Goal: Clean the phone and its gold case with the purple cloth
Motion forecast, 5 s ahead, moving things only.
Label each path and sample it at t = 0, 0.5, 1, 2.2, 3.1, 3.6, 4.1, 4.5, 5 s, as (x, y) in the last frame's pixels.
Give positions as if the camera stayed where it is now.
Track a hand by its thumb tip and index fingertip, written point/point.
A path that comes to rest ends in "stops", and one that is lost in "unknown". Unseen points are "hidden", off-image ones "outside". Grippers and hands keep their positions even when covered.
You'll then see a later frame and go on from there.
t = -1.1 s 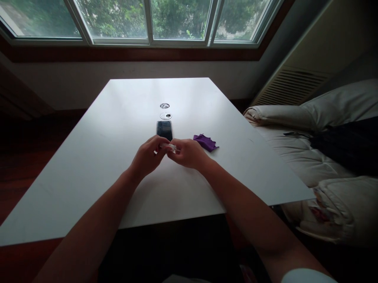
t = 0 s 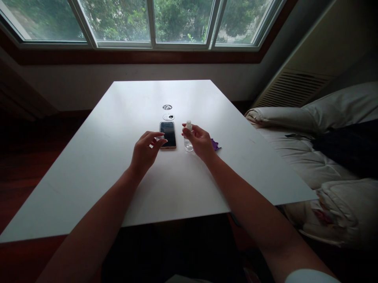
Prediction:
gold phone case: (168, 136) hidden hidden hidden hidden (168, 136) (165, 139) (168, 138) (176, 140)
clear spray bottle: (188, 137) (174, 146) (179, 142) (178, 143) (178, 143) (207, 122) (215, 125) stops
small clear bottle cap: (159, 138) (166, 143) (172, 137) (168, 138) (170, 138) (216, 107) (222, 110) stops
left hand: (166, 140)/(164, 136) (169, 146)/(170, 138) (172, 145)/(175, 128) (169, 142)/(170, 136) (172, 144)/(173, 135) (177, 150)/(172, 137) (170, 148)/(162, 142) (164, 145)/(152, 139) (172, 155)/(165, 134)
right hand: (184, 129)/(183, 126) (169, 150)/(167, 144) (169, 145)/(168, 140) (170, 147)/(168, 142) (170, 146)/(168, 140) (206, 112)/(207, 109) (213, 113)/(220, 109) (187, 123)/(185, 129) (192, 125)/(187, 132)

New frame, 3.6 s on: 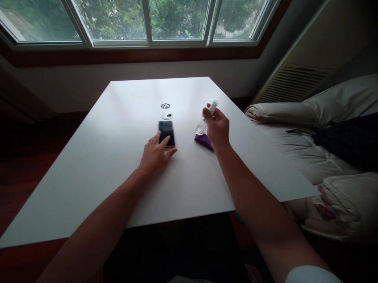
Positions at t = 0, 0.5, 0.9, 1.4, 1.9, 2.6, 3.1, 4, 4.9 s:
black smartphone: (167, 134) (162, 136) (165, 136) (173, 136) (169, 137) (128, 135) (123, 140) stops
gold phone case: (167, 135) (163, 138) (166, 137) (174, 139) (170, 139) (129, 137) (123, 142) stops
clear spray bottle: (206, 119) (214, 122) stops
left hand: (176, 149)/(171, 137) (168, 148)/(160, 141) (163, 145)/(150, 139) (171, 154)/(163, 133) (171, 153)/(160, 131) (136, 139)/(125, 133) (167, 171)/(169, 155) stops
right hand: (204, 110)/(205, 107) (211, 110)/(218, 106) (185, 122)/(183, 127) (190, 123)/(185, 131) (185, 124)/(179, 132) (184, 127)/(181, 133) (169, 173)/(165, 156) (167, 175)/(164, 157) unknown

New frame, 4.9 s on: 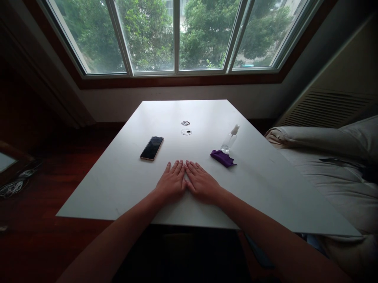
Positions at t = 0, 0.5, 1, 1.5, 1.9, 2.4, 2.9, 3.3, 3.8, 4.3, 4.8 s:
black smartphone: (152, 148) (152, 148) (155, 143) (172, 144) (179, 150) (179, 150) (182, 155) (187, 163) (184, 163) stops
gold phone case: (152, 149) (152, 149) (156, 144) (174, 146) (181, 152) (180, 152) (183, 157) (188, 165) (186, 164) (188, 162) (191, 160)
left hand: (185, 180)/(186, 165) (186, 180)/(187, 166) (161, 149)/(150, 144) (171, 155)/(166, 141) (177, 164)/(176, 144) (177, 164)/(176, 139) (179, 171)/(180, 142) (181, 178)/(186, 147) (181, 177)/(185, 148) (185, 175)/(187, 148) (191, 172)/(191, 151)

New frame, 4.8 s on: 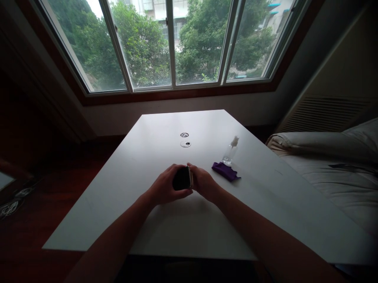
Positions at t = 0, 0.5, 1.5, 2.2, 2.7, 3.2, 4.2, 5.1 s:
black smartphone: (182, 178) (179, 177) (151, 170) (156, 169) (157, 169) (159, 166) (160, 167) (157, 172)
gold phone case: (190, 178) (189, 177) (190, 173) (199, 175) (189, 178) (189, 178) (191, 174) (191, 175)
left hand: (190, 192)/(189, 168) (188, 191)/(184, 167) (152, 155)/(152, 161) (157, 165)/(151, 155) (156, 165)/(156, 158) (164, 168)/(161, 160) (168, 171)/(164, 163) (187, 171)/(185, 165)
right hand: (188, 163)/(186, 172) (189, 163)/(185, 175) (197, 162)/(201, 163) (204, 156)/(208, 155) (197, 165)/(201, 156) (194, 172)/(197, 172) (197, 170)/(199, 172) (198, 170)/(199, 172)

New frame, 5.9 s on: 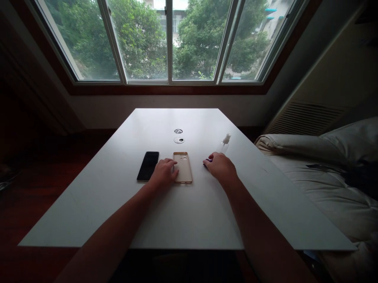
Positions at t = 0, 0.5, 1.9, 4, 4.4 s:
purple cloth: (209, 160) (205, 158) (181, 162) (203, 163) (203, 163)
clear spray bottle: (223, 146) (223, 146) (223, 146) hidden (183, 169)
small clear bottle cap: (227, 138) (227, 138) (227, 138) hidden (176, 158)
left hand: (178, 170)/(178, 163) (178, 169)/(177, 162) (180, 165)/(178, 164) (179, 164)/(181, 161) (173, 156)/(176, 153)
right hand: (204, 161)/(209, 160) (206, 162)/(207, 160) (184, 160)/(182, 155) unknown

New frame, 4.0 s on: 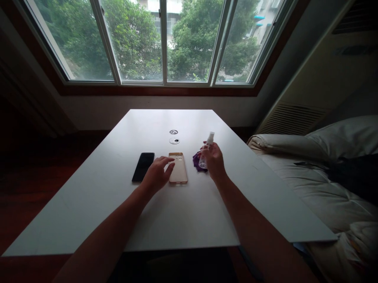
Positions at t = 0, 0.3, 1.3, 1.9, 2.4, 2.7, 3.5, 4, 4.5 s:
clear spray bottle: hidden (178, 169) (198, 163) (188, 167) (185, 163) (183, 162) (181, 157) stops
left hand: (174, 164)/(176, 161) (169, 156)/(172, 153) (164, 153)/(165, 154) (186, 178)/(189, 178) (186, 174)/(187, 174) (178, 166)/(184, 167) (170, 156)/(177, 162) (176, 167)/(177, 168) (179, 171)/(180, 170)

